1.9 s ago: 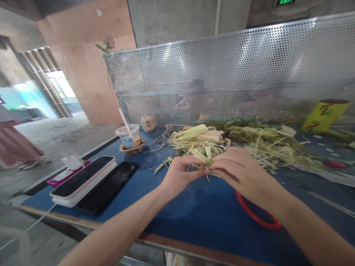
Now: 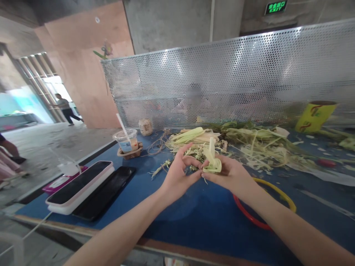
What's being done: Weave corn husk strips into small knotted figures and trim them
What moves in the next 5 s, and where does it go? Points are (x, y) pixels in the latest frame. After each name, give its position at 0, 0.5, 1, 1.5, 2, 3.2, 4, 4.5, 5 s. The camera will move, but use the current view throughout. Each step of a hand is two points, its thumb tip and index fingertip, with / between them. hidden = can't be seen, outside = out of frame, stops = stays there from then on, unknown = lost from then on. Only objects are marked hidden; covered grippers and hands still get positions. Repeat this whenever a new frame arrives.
knotted corn husk strips: (212, 164) (211, 160) (213, 162) (207, 166) (205, 164) (202, 168) (197, 163) (195, 164) (207, 170)
left hand: (204, 171)/(192, 145) (207, 171)/(207, 173) (208, 173)/(207, 179) (196, 158)/(198, 164) (204, 166)/(207, 166) (198, 158)/(213, 165) (193, 152)/(203, 152) (202, 162)/(199, 175) (209, 177)/(210, 166)
right hand: (202, 174)/(205, 167) (206, 166)/(204, 157) (208, 163)/(209, 161) (205, 164)/(204, 167) (209, 162)/(207, 160) (208, 161)/(203, 162) (205, 167)/(202, 161) (209, 165)/(212, 168) (203, 179)/(196, 170)

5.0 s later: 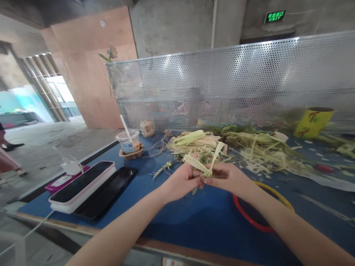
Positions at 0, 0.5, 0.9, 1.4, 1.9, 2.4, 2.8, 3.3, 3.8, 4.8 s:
knotted corn husk strips: (208, 172) (215, 165) (209, 169) (209, 167) (214, 165) (208, 170) (208, 169) (207, 171) (207, 179) (210, 182)
left hand: (211, 178)/(211, 168) (213, 177)/(208, 160) (202, 165)/(207, 166) (201, 162)/(204, 163) (205, 171)/(202, 167) (214, 180)/(212, 169) (211, 174)/(214, 172) (212, 175)/(213, 180) (221, 195)/(210, 192) (214, 178)/(216, 197)
right hand: (204, 181)/(197, 172) (207, 168)/(208, 169) (205, 173)/(204, 172) (209, 165)/(209, 171) (211, 163)/(213, 162) (210, 164)/(206, 161) (210, 164)/(206, 162) (212, 163)/(207, 166) (209, 178)/(208, 176) (211, 166)/(212, 171)

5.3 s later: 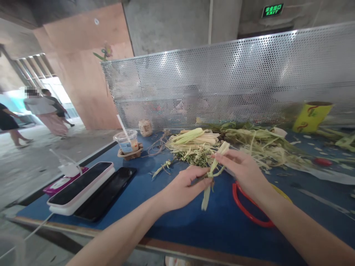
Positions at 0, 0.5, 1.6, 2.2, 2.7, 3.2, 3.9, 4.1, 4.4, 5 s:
knotted corn husk strips: (210, 176) (204, 167) (208, 166) (200, 165) (197, 166) (201, 171) (201, 168) (202, 169) (205, 170) (199, 162)
left hand: (211, 178)/(216, 185) (204, 171)/(206, 162) (209, 176)/(206, 156) (205, 169)/(202, 165) (204, 167)/(204, 171) (200, 160)/(209, 178) (199, 160)/(205, 173) (202, 160)/(203, 150) (203, 164)/(209, 161) (201, 160)/(205, 158)
right hand: (215, 155)/(212, 159) (209, 176)/(199, 153) (208, 165)/(205, 169) (202, 177)/(199, 162) (209, 170)/(208, 173) (210, 165)/(205, 168) (207, 165)/(205, 162) (202, 170)/(203, 165) (201, 172)/(206, 176) (205, 169)/(202, 162)

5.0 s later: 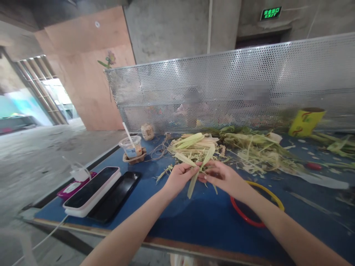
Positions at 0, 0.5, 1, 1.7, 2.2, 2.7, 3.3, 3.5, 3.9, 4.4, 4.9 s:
knotted corn husk strips: (200, 168) (196, 167) (197, 168) (199, 171) (200, 173) (202, 175) (197, 173) (197, 176) (201, 178) (211, 191) (211, 192)
left hand: (202, 168)/(205, 165) (197, 164)/(201, 168) (201, 169)/(199, 163) (202, 172)/(200, 169) (204, 177)/(203, 173) (207, 179)/(208, 179) (197, 165)/(204, 180) (200, 170)/(208, 181) (214, 186)/(215, 191) (213, 188)/(215, 197) (210, 187)/(212, 193)
right hand: (205, 176)/(202, 168) (207, 177)/(195, 175) (210, 171)/(207, 173) (210, 170)/(210, 157) (206, 177)/(202, 177) (207, 174)/(213, 167) (210, 176)/(200, 171) (210, 176)/(201, 172) (203, 179)/(198, 173) (215, 188)/(204, 190) (217, 185)/(209, 191)

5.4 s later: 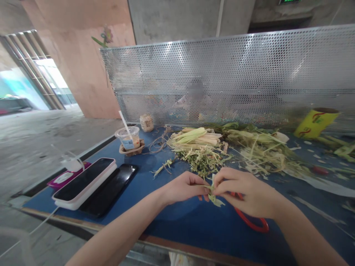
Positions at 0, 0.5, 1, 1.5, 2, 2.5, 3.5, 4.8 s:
knotted corn husk strips: (212, 194) (210, 190) (208, 191) (204, 188) (205, 192) (204, 188) (197, 169) (206, 171)
left hand: (212, 192)/(216, 197) (207, 188)/(211, 194) (204, 190)/(209, 196) (201, 188)/(205, 193) (208, 188)/(203, 192) (205, 180)/(198, 185) (199, 165)/(193, 173) (205, 173)/(208, 174)
right hand: (222, 192)/(215, 199) (215, 191)/(214, 197) (212, 192)/(212, 199) (209, 195)/(203, 200) (213, 194)/(206, 197) (207, 194)/(202, 188) (209, 199)/(197, 199) (211, 176)/(213, 185)

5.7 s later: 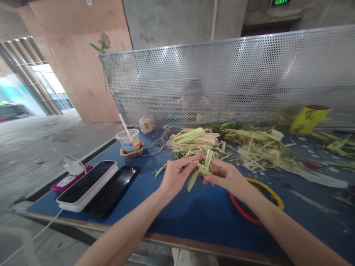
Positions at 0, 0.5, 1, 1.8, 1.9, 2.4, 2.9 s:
left hand: (197, 163)/(199, 155) (194, 159)/(197, 152) (205, 178)/(189, 150) (206, 169)/(207, 179) (207, 170)/(212, 174) (212, 181)/(211, 179) (206, 172)/(205, 182)
right hand: (204, 178)/(197, 157) (204, 171)/(203, 173) (203, 178)/(201, 169) (208, 167)/(203, 163) (208, 168)/(203, 165) (212, 165)/(207, 163) (215, 178)/(224, 189)

